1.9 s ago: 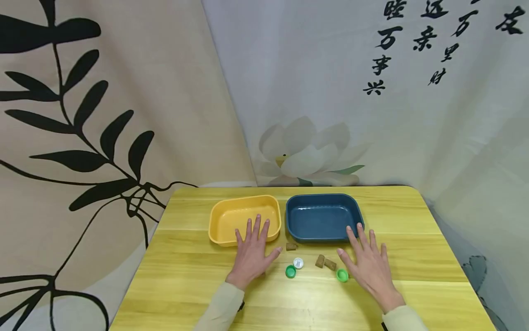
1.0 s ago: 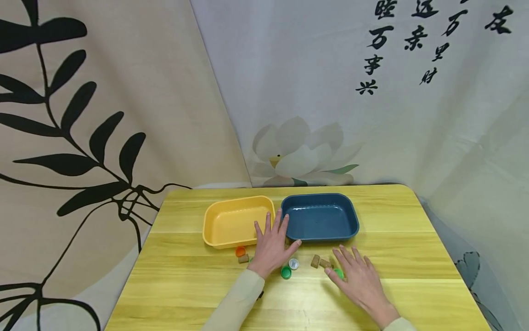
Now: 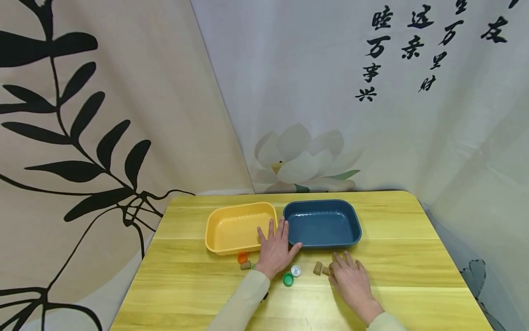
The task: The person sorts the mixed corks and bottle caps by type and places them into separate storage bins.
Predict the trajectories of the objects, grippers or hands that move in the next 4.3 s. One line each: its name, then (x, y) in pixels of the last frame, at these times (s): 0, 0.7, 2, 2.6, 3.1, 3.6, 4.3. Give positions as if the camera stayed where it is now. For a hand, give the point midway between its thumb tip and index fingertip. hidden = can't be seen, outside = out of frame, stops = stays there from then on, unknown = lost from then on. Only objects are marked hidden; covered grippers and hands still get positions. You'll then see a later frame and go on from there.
brown cork: (327, 271) (333, 252) (322, 222) (320, 228) stops
right hand: (325, 274) (330, 254) (318, 225) (319, 224) (322, 234) (317, 256) (307, 271)

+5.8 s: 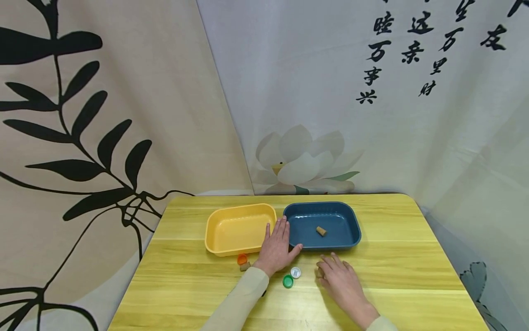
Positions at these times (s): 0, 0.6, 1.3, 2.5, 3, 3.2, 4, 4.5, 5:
brown cork: (320, 272) (328, 256) (331, 233) (304, 228) stops
right hand: (314, 273) (321, 256) (324, 233) (298, 228) (296, 227) (298, 222) (318, 235) (334, 240) (334, 239)

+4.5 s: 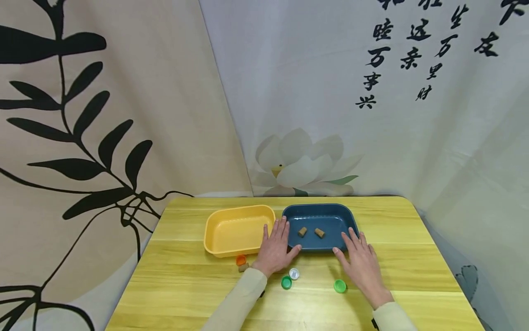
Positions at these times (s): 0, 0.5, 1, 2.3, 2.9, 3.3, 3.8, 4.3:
brown cork: hidden (257, 284) (257, 284) hidden (278, 269) (298, 250) (311, 236) (312, 233)
left hand: (289, 234) (270, 234) (257, 253) (256, 280) (276, 266) (295, 247) (308, 232) (309, 230)
right hand: (333, 241) (333, 240) (339, 233) (345, 230) unknown

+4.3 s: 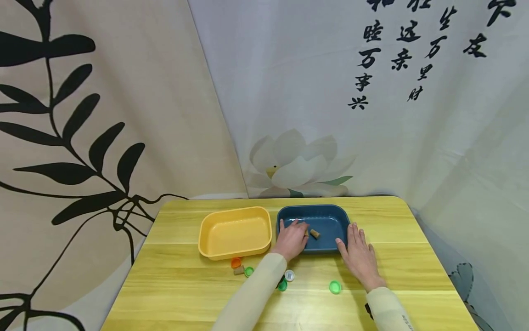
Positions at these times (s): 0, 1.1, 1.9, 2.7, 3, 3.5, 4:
left hand: (304, 231) (289, 243) (249, 260) (239, 273) (242, 275) (240, 278) (236, 281)

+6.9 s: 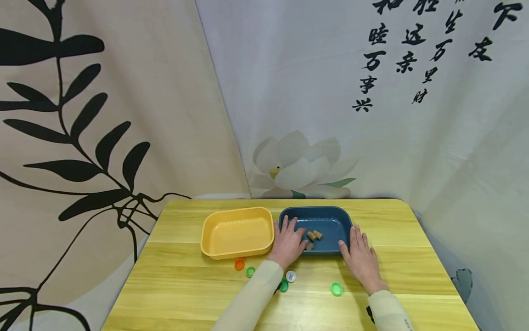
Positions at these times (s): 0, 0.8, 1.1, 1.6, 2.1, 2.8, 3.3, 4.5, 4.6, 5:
light green bottle cap: (336, 289) (336, 289) (336, 289) (336, 289) (336, 289) (336, 289) (336, 289) (306, 258) (299, 253) (272, 242)
blue plastic bin: (317, 231) (317, 231) (317, 231) (317, 231) (327, 231) stops
yellow plastic bin: (237, 233) (237, 233) (237, 233) (238, 232) (243, 232) (246, 233) stops
left hand: (301, 236) (260, 236) (243, 240) (211, 236) (211, 237) unknown

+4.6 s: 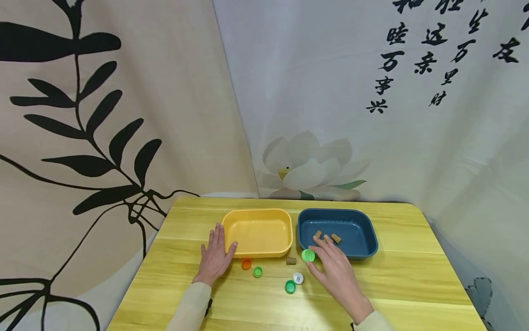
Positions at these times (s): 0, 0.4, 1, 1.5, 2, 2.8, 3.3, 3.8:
light green bottle cap: (308, 256) (281, 243) (263, 239) (265, 241) stops
right hand: (303, 256) (274, 243) (258, 239) (259, 238) (266, 240) (276, 279) (276, 286) (283, 288)

